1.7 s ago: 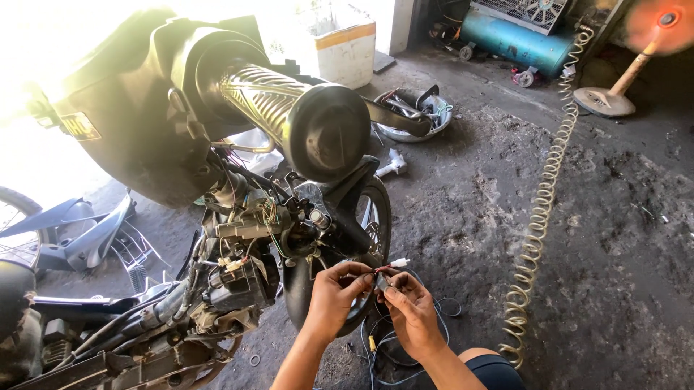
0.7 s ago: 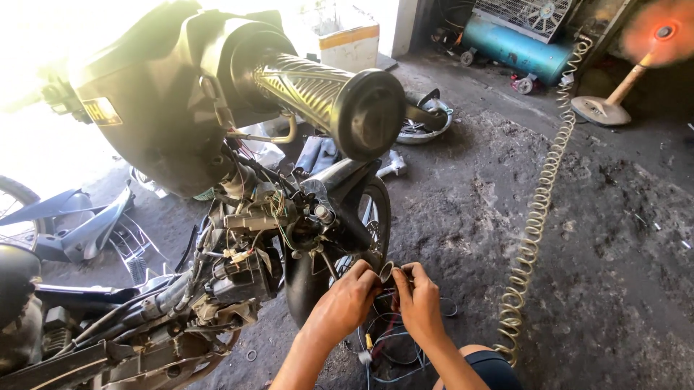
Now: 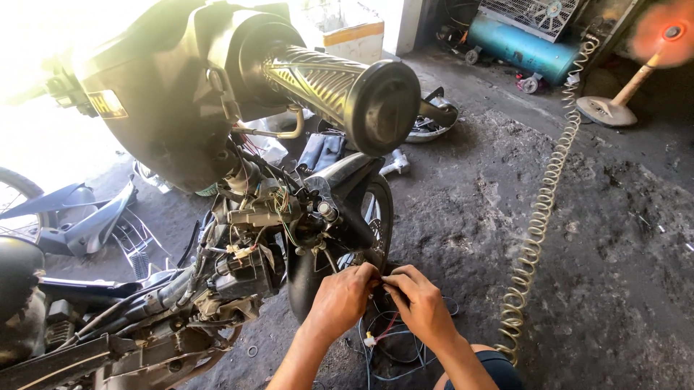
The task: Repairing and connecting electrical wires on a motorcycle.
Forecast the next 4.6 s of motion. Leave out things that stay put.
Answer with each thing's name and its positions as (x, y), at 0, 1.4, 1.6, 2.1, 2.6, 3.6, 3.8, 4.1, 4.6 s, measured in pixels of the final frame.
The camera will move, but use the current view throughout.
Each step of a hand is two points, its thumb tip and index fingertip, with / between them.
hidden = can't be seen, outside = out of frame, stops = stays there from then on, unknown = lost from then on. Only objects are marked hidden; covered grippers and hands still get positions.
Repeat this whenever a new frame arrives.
roll of black electrical tape: hidden (357, 266) (357, 267) (366, 281) (372, 286) (367, 290) (373, 291) (383, 291) (394, 279)
small switch with red and black wires and white connectors: (388, 309) (385, 309) (383, 307) (375, 299) (374, 303) (374, 301) (379, 290) (382, 276) (378, 282)
left hand: (373, 284)/(370, 278) (365, 275)/(365, 261) (362, 275)/(361, 265) (361, 286)/(367, 267) (368, 287)/(371, 274) (373, 295)/(373, 286) (374, 286)/(370, 281) (368, 278)/(367, 271) (370, 288)/(370, 280)
right hand: (387, 287)/(386, 276) (386, 295)/(387, 287) (383, 295)/(382, 284) (381, 292)/(381, 283) (388, 291)/(388, 281) (385, 290)/(384, 282) (385, 286)/(386, 277) (376, 295)/(385, 282) (409, 277)/(395, 273)

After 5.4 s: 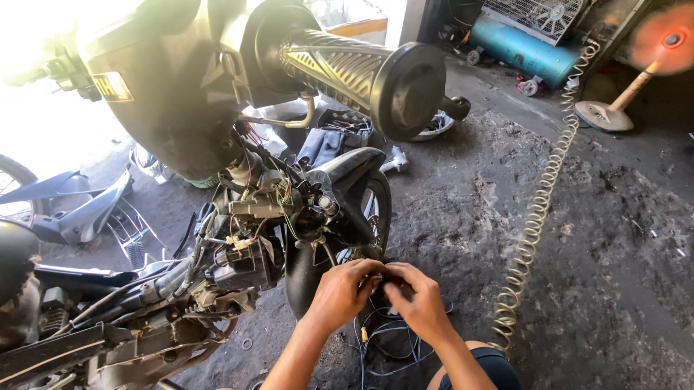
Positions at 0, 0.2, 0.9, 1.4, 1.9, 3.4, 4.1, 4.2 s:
small switch with red and black wires and white connectors: (384, 275) (388, 275) (386, 264) (386, 270) (392, 260) (375, 281) (365, 303) (367, 307)
left hand: (376, 281)/(380, 271) (377, 284)/(384, 273) (372, 272)/(370, 266) (373, 274)/(374, 268) (383, 285)/(378, 276) (364, 280)/(371, 272) (351, 299)/(371, 292) (351, 303)/(374, 291)
right hand: (390, 280)/(388, 266) (390, 281)/(396, 250) (395, 286)/(399, 279) (387, 279)/(387, 274) (390, 284)/(393, 286) (384, 283)/(386, 258) (378, 289)/(375, 286) (377, 292)/(374, 287)

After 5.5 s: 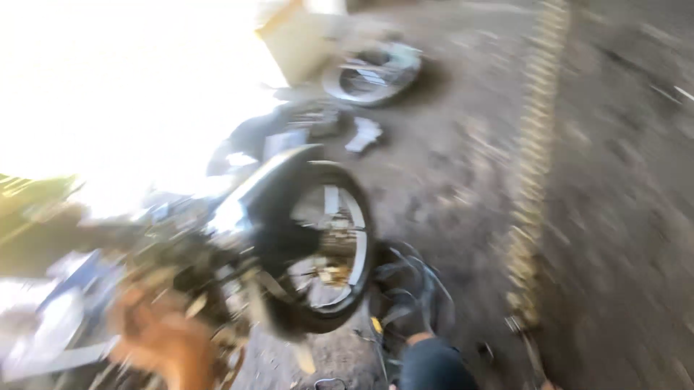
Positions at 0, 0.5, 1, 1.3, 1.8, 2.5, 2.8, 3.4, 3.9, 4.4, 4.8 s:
small switch with red and black wires and white connectors: (168, 309) (136, 287) (126, 243) (151, 234) (156, 241) (167, 238) (164, 236) (162, 243) (156, 244) (169, 240) (153, 246)
black-handled scissors: (534, 355) (468, 324) (375, 281) (299, 245) (203, 225) (190, 222) (192, 217) (188, 207) (184, 203) (183, 202) (175, 197)
left hand: (145, 279)/(160, 265) (66, 240)/(51, 228) (101, 222)/(74, 202) (130, 210)/(104, 193) (126, 200)/(115, 194) (143, 199)/(128, 190) (134, 197)/(118, 191) (126, 199)/(115, 191) (119, 200)/(106, 192) (137, 203)/(118, 191) (117, 203)/(100, 193)

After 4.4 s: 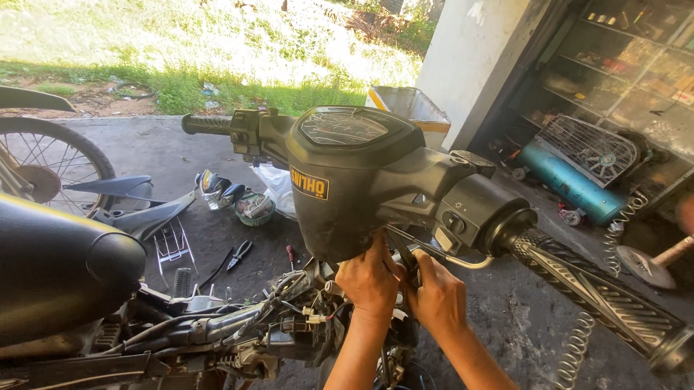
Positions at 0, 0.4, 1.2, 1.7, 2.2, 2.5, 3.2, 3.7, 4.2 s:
black-handled scissors: (408, 260) (410, 255) (410, 254) (414, 254) (411, 253) (410, 265) (417, 272) (419, 276) (414, 253)
right hand: (400, 272)/(415, 252) (404, 260)/(418, 246) (399, 263)/(416, 245) (404, 261)/(418, 244) (401, 263)/(414, 239) (402, 272)/(409, 259) (409, 272)/(405, 285) (404, 273)/(401, 274) (407, 255)/(419, 235)

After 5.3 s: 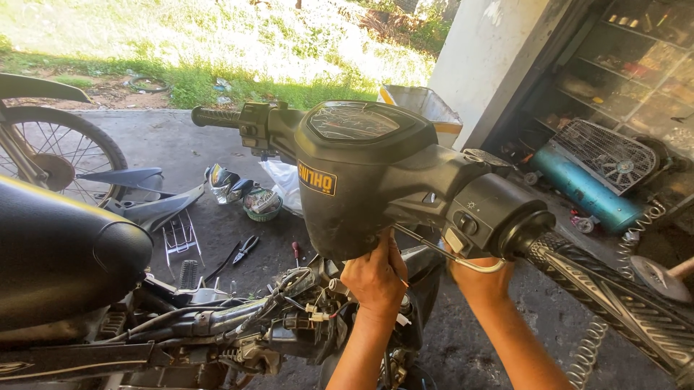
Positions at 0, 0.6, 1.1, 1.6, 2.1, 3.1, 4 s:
small switch with red and black wires and white connectors: (407, 290) (407, 295) (386, 243) (408, 317) (389, 314) (392, 322) (402, 326)
black-handled scissors: (439, 247) (514, 363) (493, 336) (471, 306) (447, 274) (433, 259) (434, 257)
left hand: (389, 234)/(387, 221) (398, 239)/(398, 229) (407, 255)/(410, 255) (386, 232)/(382, 234) (404, 230)/(398, 226) (405, 230)/(398, 226) (405, 228)/(403, 234)
right hand: (439, 238)/(452, 230) (490, 336)/(509, 339) unknown

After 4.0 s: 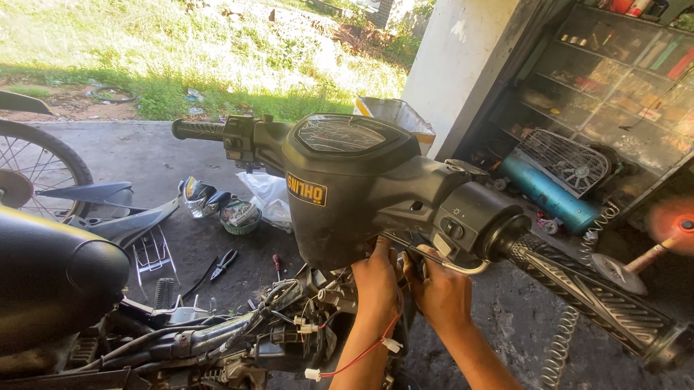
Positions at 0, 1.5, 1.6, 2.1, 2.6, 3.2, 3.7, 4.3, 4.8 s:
small switch with red and black wires and white connectors: (387, 328) (379, 326) (379, 326) (381, 326) (381, 326) (393, 327) (413, 344) (394, 327) (393, 326)
black-handled scissors: (415, 260) (417, 254) (417, 254) (418, 255) (420, 254) (466, 284) (460, 304) (416, 268) (408, 260)
left hand: (388, 233)/(386, 240) (382, 230)/(387, 234) (383, 230)/(387, 234) (384, 232)/(388, 240) (383, 232)/(385, 237) (382, 236)/(386, 236) (392, 247)/(397, 251) (380, 234)/(374, 236) (383, 233)/(379, 237)
right hand: (406, 258)/(417, 248) (405, 250)/(419, 233) (405, 250)/(418, 233) (404, 249)/(420, 234) (407, 249)/(423, 234) (456, 283)/(469, 283) (448, 303)/(457, 301) (397, 271)/(410, 257) (396, 260)/(404, 247)

